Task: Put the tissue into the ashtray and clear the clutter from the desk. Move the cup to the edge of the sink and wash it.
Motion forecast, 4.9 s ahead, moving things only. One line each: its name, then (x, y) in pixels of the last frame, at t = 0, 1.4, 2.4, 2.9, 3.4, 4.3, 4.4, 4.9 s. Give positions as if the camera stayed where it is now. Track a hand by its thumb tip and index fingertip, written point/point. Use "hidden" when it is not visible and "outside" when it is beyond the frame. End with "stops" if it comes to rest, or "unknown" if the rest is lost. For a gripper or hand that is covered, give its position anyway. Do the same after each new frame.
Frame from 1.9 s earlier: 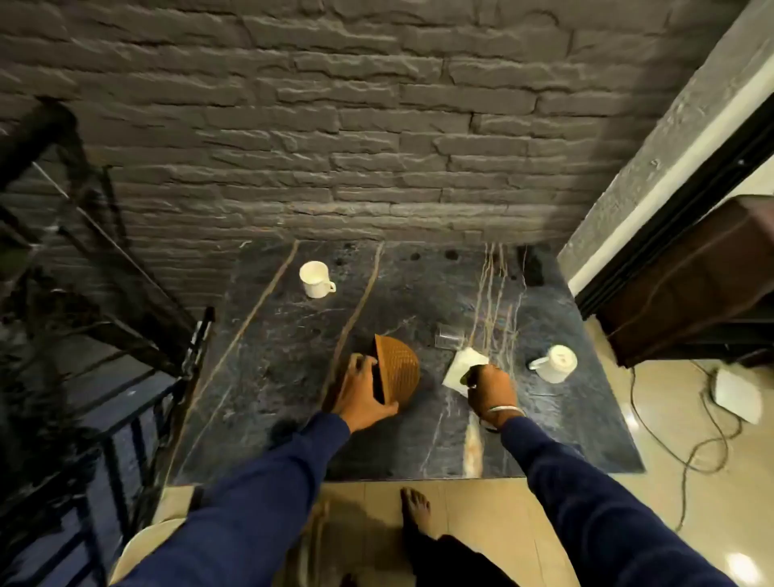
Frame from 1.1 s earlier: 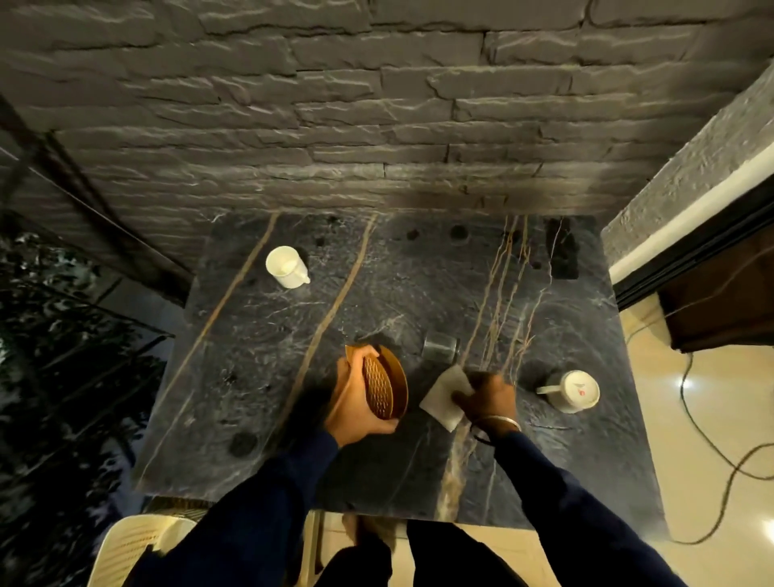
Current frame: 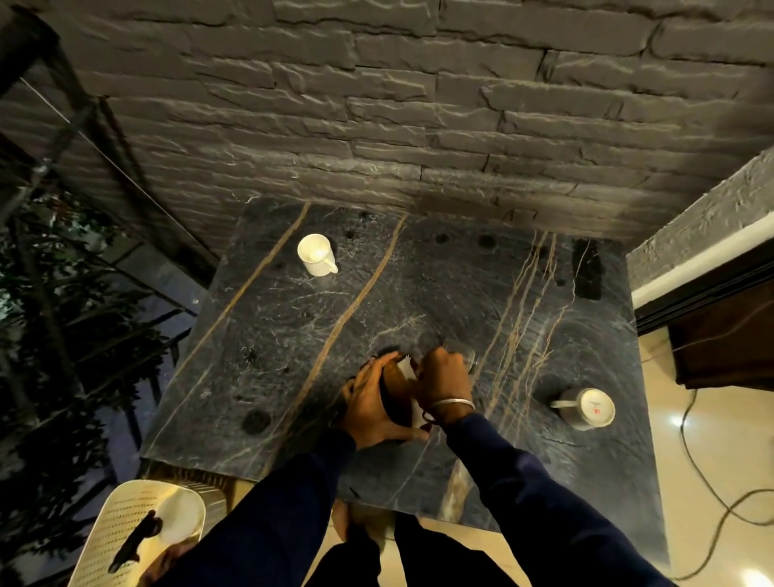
brown woven napkin holder: (398, 390) (443, 391) stops
white tissue: (414, 393) (439, 385) stops
white mug: (317, 255) (318, 251) (455, 300) (441, 315) stops
cream plastic basket: (143, 535) (143, 535) (143, 535) (143, 535) (126, 579) outside outside (173, 358)
spray bottle with black trigger: (169, 520) (169, 520) (169, 520) (169, 520) (169, 520) (31, 490) (56, 445) (207, 327)
red-brown checked rag: (169, 560) (169, 560) (169, 560) (169, 560) (169, 560) (20, 584) (47, 535) (195, 398)
left hand: (431, 435)/(398, 352) (349, 288)/(331, 267) (457, 327)/(453, 269) (219, 446)/(197, 418) outside outside outside (148, 440)/(156, 427)
right hand: (397, 362)/(425, 379) (476, 365)/(515, 333) (474, 354)/(494, 339) (252, 388)/(266, 350) (164, 497)/(177, 488) (64, 425)/(71, 409) (87, 374)/(94, 364) (215, 267)/(214, 257)

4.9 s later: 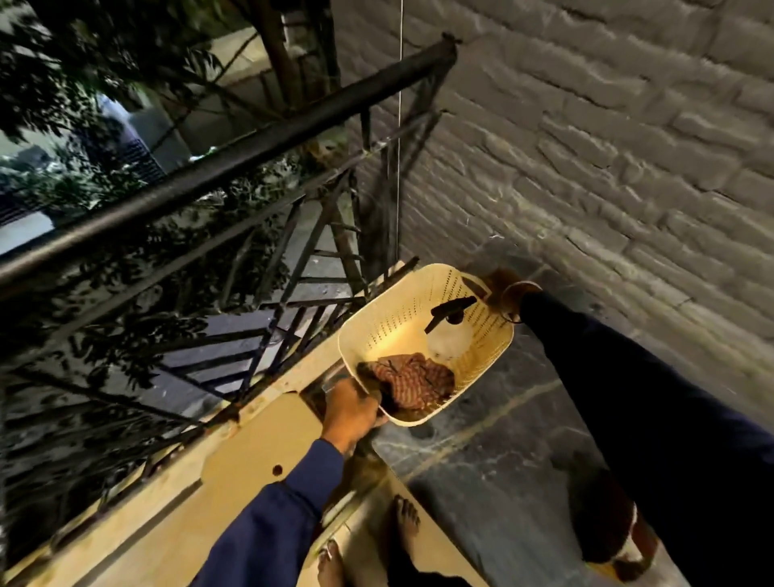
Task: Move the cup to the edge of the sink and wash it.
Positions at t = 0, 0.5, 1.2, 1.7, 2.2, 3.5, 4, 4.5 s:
brown woven napkin holder: (626, 545) (626, 545) (626, 545) (626, 545) (626, 545) (411, 517) (210, 512) (220, 460)
white tissue: (630, 542) (630, 542) (630, 542) (630, 542) (630, 542) (402, 483) (186, 503) (206, 457)
small clear glass: (684, 524) (684, 524) (684, 524) (684, 524) (684, 524) (482, 497) (249, 469) (262, 429)
left hand: (378, 395)/(384, 388) (400, 407)/(402, 399) (399, 383)/(388, 394) (505, 403)/(501, 374) (654, 559)/(610, 503) (430, 527)/(402, 515) (207, 517)/(185, 525) (229, 457)/(220, 472)
right hand: (493, 292)/(488, 281) (478, 293)/(479, 294) (504, 307)/(502, 302) (642, 407)/(642, 409) outside (480, 541)/(476, 497) (257, 493)/(251, 452) (271, 428)/(271, 419)

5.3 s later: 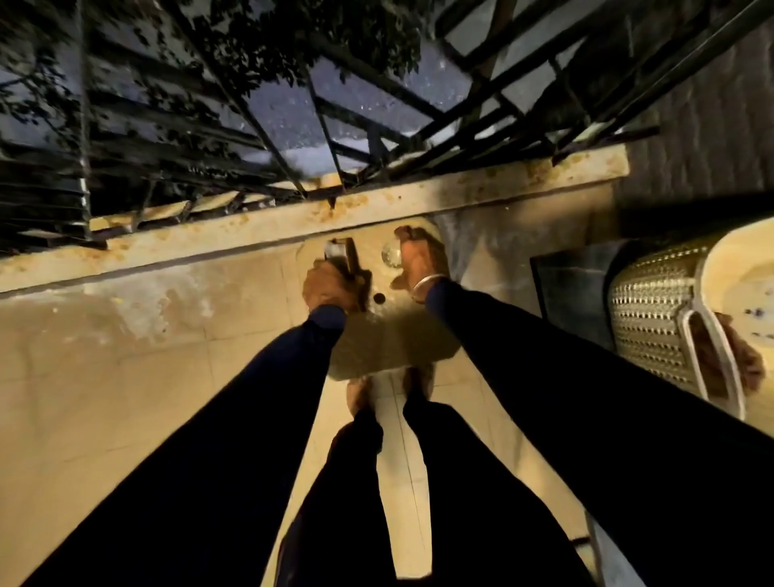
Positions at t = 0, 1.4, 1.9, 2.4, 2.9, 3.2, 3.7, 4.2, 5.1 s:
white tissue: (335, 253) hidden hidden hidden (339, 272) stops
white mug: outside outside outside outside outside (450, 414) (360, 358) (373, 341) (380, 370)
white mug with marked base: outside outside outside outside outside (570, 461) (422, 330) (419, 315) (450, 359)
left hand: (371, 271)/(339, 277) outside outside outside outside (457, 467)/(446, 387) (383, 388)/(361, 345) (379, 346)/(375, 323) (387, 361)/(388, 327)
right hand: (394, 274)/(404, 241) outside outside outside outside (528, 501)/(590, 419) (393, 365)/(429, 299) (414, 347)/(428, 300) (488, 376)/(479, 377)

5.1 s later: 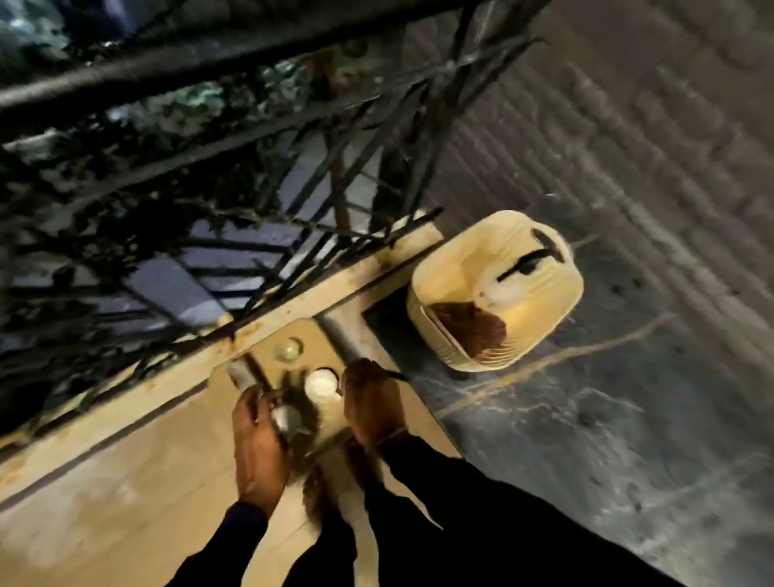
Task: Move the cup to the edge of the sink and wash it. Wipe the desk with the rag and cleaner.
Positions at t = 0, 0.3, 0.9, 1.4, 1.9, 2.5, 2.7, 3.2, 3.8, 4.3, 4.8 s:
spray bottle with black trigger: (508, 283) (508, 283) (512, 272) (502, 264) (623, 275) (767, 512) (758, 571) outside (711, 452) (719, 465) (714, 469)
red-brown checked rag: (469, 327) (469, 327) (487, 333) (491, 329) (522, 295) (683, 435) (656, 465) (701, 512) (695, 563) (707, 547) (706, 534)
left hand: (290, 412)/(282, 388) (356, 364)/(362, 339) (488, 338)/(486, 305) (495, 348)/(479, 322) (553, 304)/(531, 278) (736, 456)/(682, 410) (704, 494)/(648, 438) (712, 516)/(700, 504) (707, 497)/(698, 454) outside (770, 470)/outside
right hand: (347, 385)/(345, 390) (448, 324)/(458, 331) (518, 283)/(550, 259) (520, 260)/(528, 252) (699, 247)/(677, 255) outside outside outside (760, 440)/outside (731, 538)/(745, 528) (717, 545)/(745, 525)

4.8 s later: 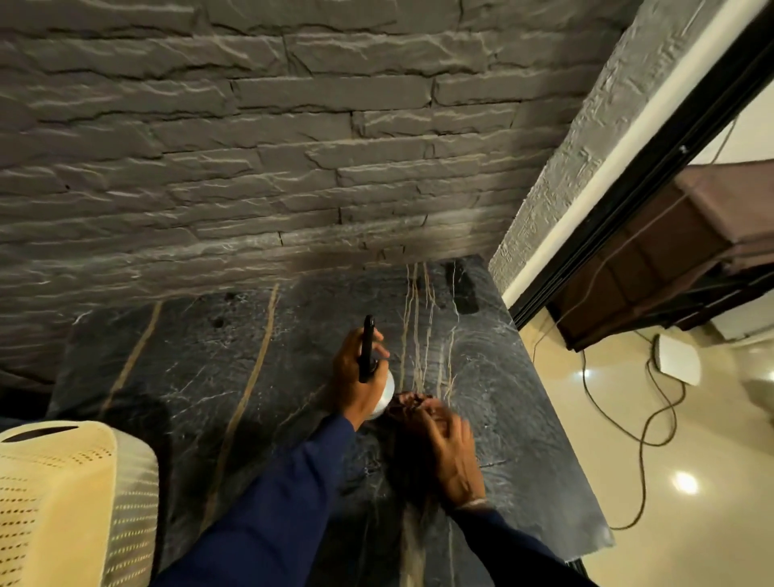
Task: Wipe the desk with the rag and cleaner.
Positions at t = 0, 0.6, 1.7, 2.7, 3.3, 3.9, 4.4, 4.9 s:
spray bottle with black trigger: (374, 381) (379, 437) (356, 382) (396, 357) (404, 449) (400, 445) (421, 512) outside
red-brown checked rag: (414, 430) (476, 358) (343, 318) (476, 293) (528, 432) (472, 334) (567, 522) (393, 521)
left hand: (376, 357)/(381, 340) (407, 369)/(399, 400) (371, 317)/(367, 348) (430, 295)/(422, 317) (476, 408)/(450, 423) (466, 406)/(446, 420) (496, 502)/(470, 505) (398, 552)/(382, 561)
right hand: (417, 436)/(412, 403) (466, 354)/(483, 332) (343, 335)/(331, 314) (481, 283)/(489, 265) (531, 427)/(544, 402) (470, 325)/(480, 306) (565, 527)/(575, 498) (389, 528)/(387, 493)

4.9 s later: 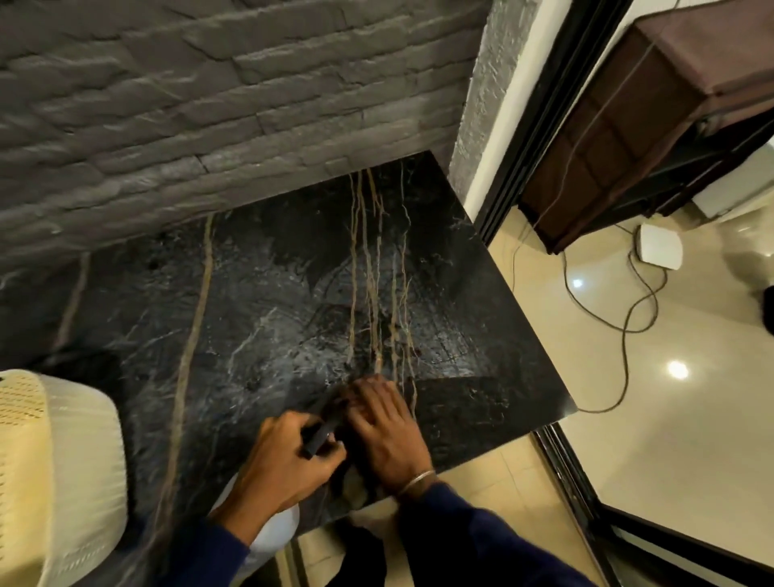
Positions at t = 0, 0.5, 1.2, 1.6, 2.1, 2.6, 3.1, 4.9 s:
spray bottle with black trigger: (266, 508) (208, 501) (233, 418) (169, 495) (145, 556) (114, 532) (131, 429) hidden
red-brown checked rag: (357, 424) (441, 323) (420, 212) (282, 412) (298, 407) (352, 402) (223, 314) hidden
left hand: (343, 441)/(327, 451) (285, 429)/(267, 444) (276, 363)/(266, 364) (245, 406)/(234, 410) (225, 456)/(205, 464) (160, 439)/(137, 473) (163, 333)/(159, 363) unknown
right hand: (349, 428)/(346, 398) (442, 312)/(461, 291) (420, 210)/(433, 182) (288, 451)/(261, 427) (303, 403)/(305, 365) (351, 406)/(334, 369) (222, 330)/(216, 306) unknown

